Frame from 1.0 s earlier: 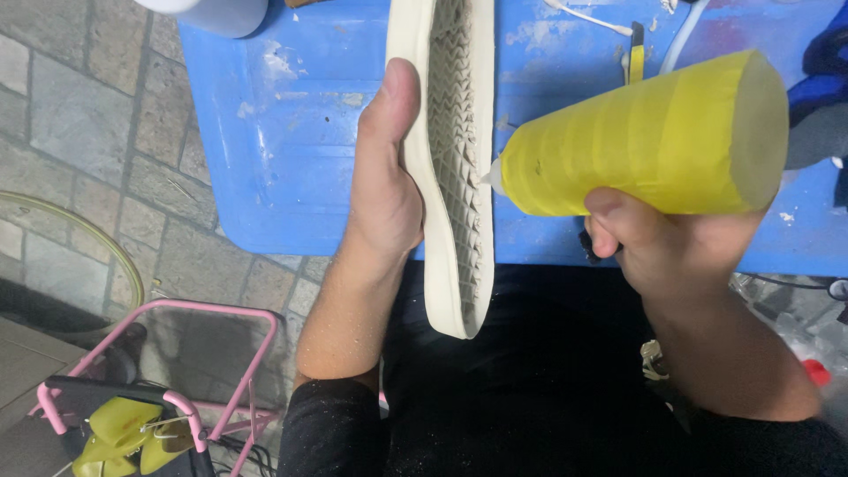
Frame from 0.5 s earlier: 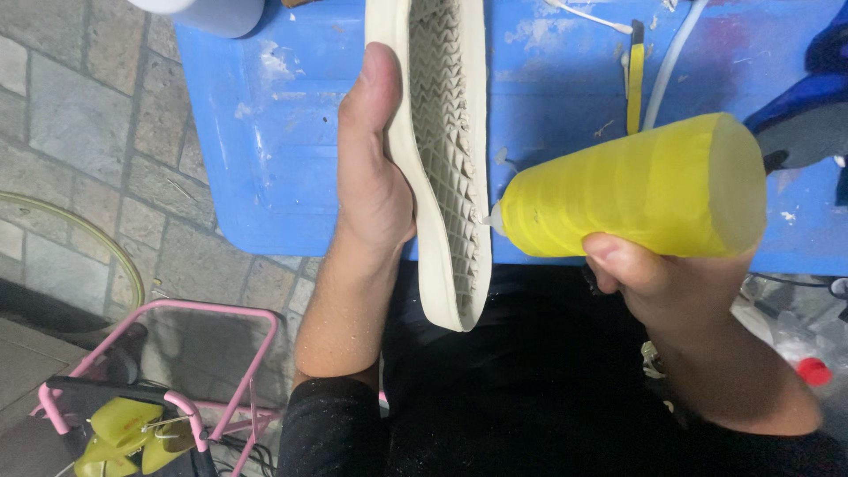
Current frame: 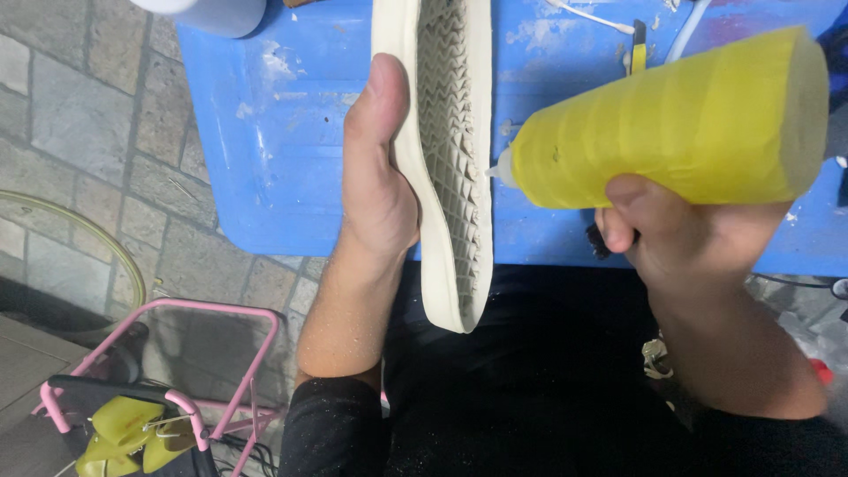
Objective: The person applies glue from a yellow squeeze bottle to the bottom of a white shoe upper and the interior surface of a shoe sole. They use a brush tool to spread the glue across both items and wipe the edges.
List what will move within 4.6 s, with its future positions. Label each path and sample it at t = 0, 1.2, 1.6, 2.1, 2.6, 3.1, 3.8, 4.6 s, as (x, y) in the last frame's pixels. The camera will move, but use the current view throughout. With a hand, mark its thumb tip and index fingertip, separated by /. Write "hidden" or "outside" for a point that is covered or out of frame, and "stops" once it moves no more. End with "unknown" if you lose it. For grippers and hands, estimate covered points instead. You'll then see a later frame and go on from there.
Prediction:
white shoe sole: (444, 133) (462, 145) (436, 155) (422, 164) (433, 163) (414, 191) (405, 173) (409, 170)
yellow squeeze glue bottle: (665, 130) (677, 12) (758, 23) (812, 40) (794, 19) (773, 27) stops
black brush tool: (602, 240) (672, 106) (718, 159) (803, 172) (743, 185) (728, 203) (602, 171) (592, 183)
left hand: (370, 72)/(476, 77) (394, 92)/(493, 106) (351, 104)/(430, 76) (327, 74)/(453, 39) (334, 72)/(447, 50) (403, 72)/(471, 104) (452, 28)/(496, 100) (451, 28)/(500, 94)
right hand: (620, 167)/(672, 93) (773, 15)/(718, 18) outside/(758, 20) (840, 54)/(779, 40) outside/(719, 65) (781, 188)/(718, 190) (608, 176)/(578, 152) (588, 189)/(587, 166)

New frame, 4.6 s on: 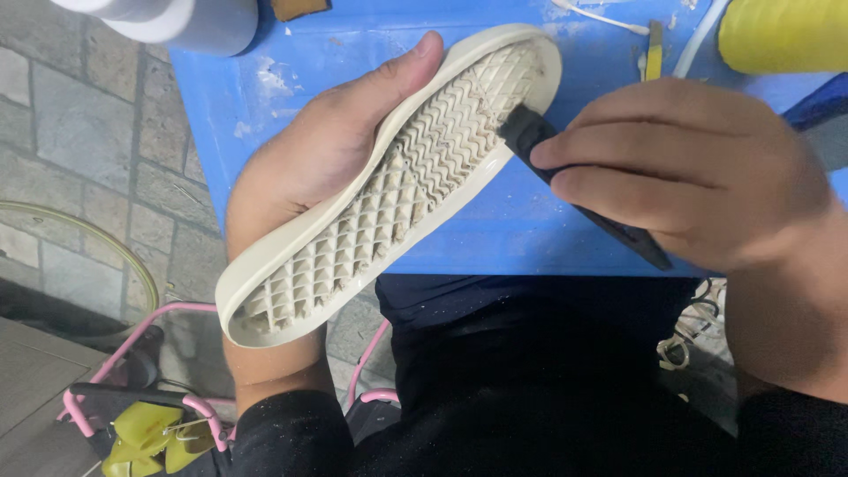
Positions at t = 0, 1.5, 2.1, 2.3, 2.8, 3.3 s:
white shoe sole: (398, 186) (413, 139) (421, 108) (425, 96) (412, 75) (414, 64)
black brush tool: (586, 192) (622, 203) (609, 223) (571, 225) (609, 264) (569, 266)
left hand: (431, 42)/(487, 104) (353, 9)/(437, 36) outside/(408, 0) outside/(391, 4) (267, 6)/(368, 10) (254, 25)/(336, 15)
right hand: (582, 198)/(579, 176) (600, 169)/(568, 178) (586, 216)/(555, 212) (559, 235)/(540, 215) (568, 273)/(554, 248) (568, 268)/(554, 259)

